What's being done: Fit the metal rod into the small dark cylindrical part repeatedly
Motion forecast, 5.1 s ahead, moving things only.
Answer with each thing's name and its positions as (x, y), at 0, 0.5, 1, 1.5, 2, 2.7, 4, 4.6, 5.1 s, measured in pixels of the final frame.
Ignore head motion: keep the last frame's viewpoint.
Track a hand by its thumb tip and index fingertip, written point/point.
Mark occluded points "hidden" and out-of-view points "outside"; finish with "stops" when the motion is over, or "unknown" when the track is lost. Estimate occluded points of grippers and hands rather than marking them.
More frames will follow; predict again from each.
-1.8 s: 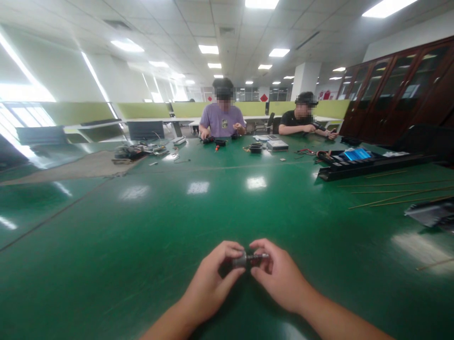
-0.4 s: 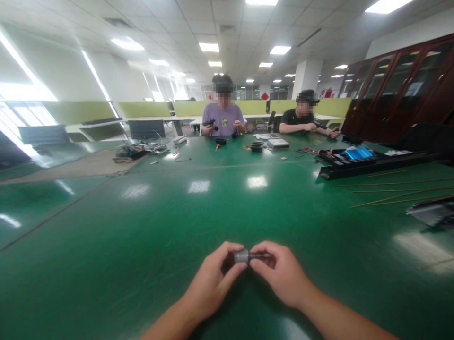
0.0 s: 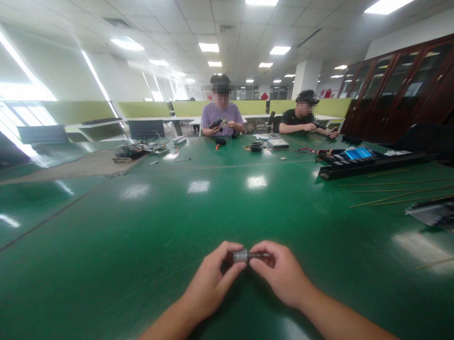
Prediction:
small metal cylindrical part with rod: (247, 256) (247, 255) (246, 255) (246, 254) (246, 253) (244, 252) (241, 249) stops
left hand: (242, 264)/(244, 252) (241, 263)/(243, 251) (242, 262)/(243, 252) (241, 262)/(243, 252) (240, 260)/(242, 249) (238, 260)/(240, 249) (238, 257)/(239, 245) stops
right hand: (252, 262)/(249, 258) (252, 261)/(250, 259) (252, 259)/(251, 258) (252, 258)/(252, 258) (253, 256)/(253, 257) (254, 254)/(254, 255) (257, 249)/(259, 254) stops

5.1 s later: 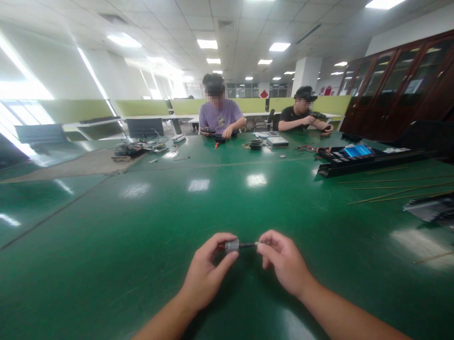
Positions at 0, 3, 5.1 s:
left hand: (236, 253)/(237, 241) (205, 271)/(195, 243) unknown
right hand: (258, 244)/(260, 249) (256, 246)/(247, 255) (261, 239)/(245, 257)

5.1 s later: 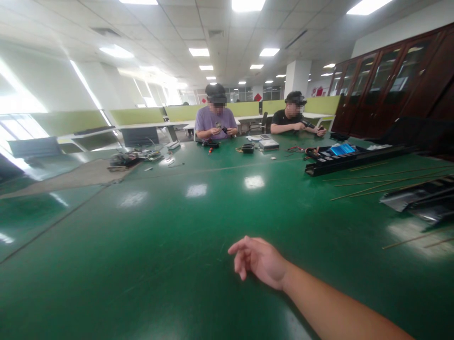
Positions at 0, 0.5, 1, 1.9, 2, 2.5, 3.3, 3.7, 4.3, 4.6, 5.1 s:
small metal cylindrical part with rod: hidden hidden hidden (232, 256) (232, 255) (229, 248) (230, 243) (234, 250) stops
right hand: (243, 236)/(230, 254) (242, 239)/(229, 253) (238, 250)/(232, 251) (239, 263)/(234, 249) (239, 262)/(234, 251) (241, 265)/(235, 249) (240, 263)/(238, 244) (239, 263)/(237, 244) (236, 260)/(234, 253) (237, 257)/(234, 253) (237, 255)/(234, 253)

